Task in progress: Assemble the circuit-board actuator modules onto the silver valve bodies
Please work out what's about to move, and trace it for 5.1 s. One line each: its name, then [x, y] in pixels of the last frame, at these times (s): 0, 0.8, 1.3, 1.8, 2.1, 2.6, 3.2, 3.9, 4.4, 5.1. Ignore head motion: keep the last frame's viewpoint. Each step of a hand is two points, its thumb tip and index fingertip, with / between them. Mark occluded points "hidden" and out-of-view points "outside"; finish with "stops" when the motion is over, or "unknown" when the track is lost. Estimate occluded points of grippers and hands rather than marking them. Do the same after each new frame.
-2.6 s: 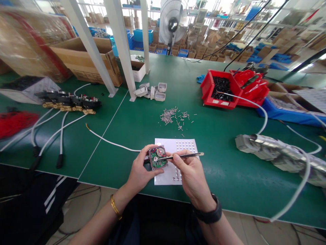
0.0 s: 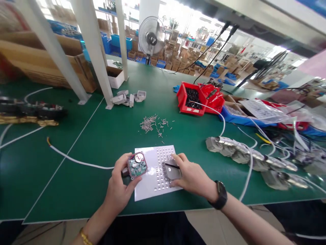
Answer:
actuator module with silver valve body and white cable: [137, 165] [138, 171] [138, 173] [138, 174] [137, 173] [137, 168] [137, 167] [138, 169] [137, 169] [136, 165]
metal tweezers: [174, 167] [153, 171] [154, 175] [149, 174] [146, 173] [186, 166] [164, 181] [165, 180] [165, 175] [183, 157]
grey plastic actuator cover: [172, 171] [140, 168] [140, 172] [139, 171] [140, 173] [161, 163] stops
left hand: [139, 174]/[131, 157] [139, 184]/[136, 162] [143, 157]/[140, 164] [143, 184]/[137, 156] [144, 180]/[135, 159] [144, 178]/[135, 157] [145, 177]/[135, 157] [146, 177]/[135, 158] [147, 178]/[135, 158] [138, 176]/[135, 167]
right hand: [174, 178]/[173, 155] [139, 178]/[141, 160] [138, 180]/[141, 168] unknown

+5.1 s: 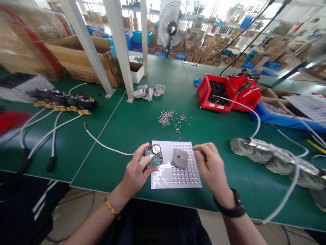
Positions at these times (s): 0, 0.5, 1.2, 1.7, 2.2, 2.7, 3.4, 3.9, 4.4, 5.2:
actuator module with silver valve body and white cable: [153, 156] [152, 157] [153, 162] [154, 163] [157, 155] [166, 161] stops
metal tweezers: [203, 155] [172, 150] [169, 168] [167, 170] [166, 173] [187, 127] [188, 147] [185, 148] [181, 157] [201, 155]
grey plastic actuator cover: [180, 159] [164, 150] [154, 160] [156, 161] [159, 162] [161, 169] stops
left hand: [155, 166]/[153, 157] [157, 168]/[143, 145] [150, 168]/[151, 144] [156, 148]/[156, 155] [158, 169]/[153, 152] [150, 164]/[157, 150] [161, 123]/[162, 126] [159, 123]/[160, 124] [152, 149]/[153, 148] [151, 147]/[157, 138]
right hand: [195, 154]/[193, 149] [162, 166]/[162, 141] [157, 166]/[156, 163] [156, 167]/[156, 163] [168, 164]/[161, 160] [181, 133]/[183, 133] [182, 152]/[179, 150] [176, 155]/[174, 154] [175, 157]/[170, 158] [188, 156]/[186, 154]

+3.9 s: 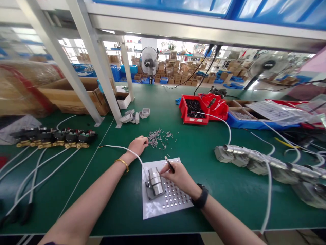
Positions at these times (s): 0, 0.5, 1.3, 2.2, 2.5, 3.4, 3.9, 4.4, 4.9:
actuator module with silver valve body and white cable: [155, 184] [155, 184] [155, 184] [155, 184] [155, 184] [155, 184] [154, 183] [316, 188] [301, 194]
metal tweezers: [170, 165] [168, 175] [183, 170] [172, 204] [173, 207] [147, 207] [134, 206] hidden hidden
grey plastic actuator cover: [152, 194] [152, 194] [152, 194] [152, 194] [152, 194] [152, 194] [153, 191] [287, 184] [286, 197]
left hand: [147, 144]/[147, 145] [140, 172]/[141, 171] [140, 170]/[145, 160] [138, 187]/[138, 186] [148, 204]/[151, 204] unknown
right hand: [164, 174]/[161, 174] [163, 177]/[158, 179] [174, 173]/[172, 172] [174, 200]/[164, 195] [174, 205]/[164, 195] unknown

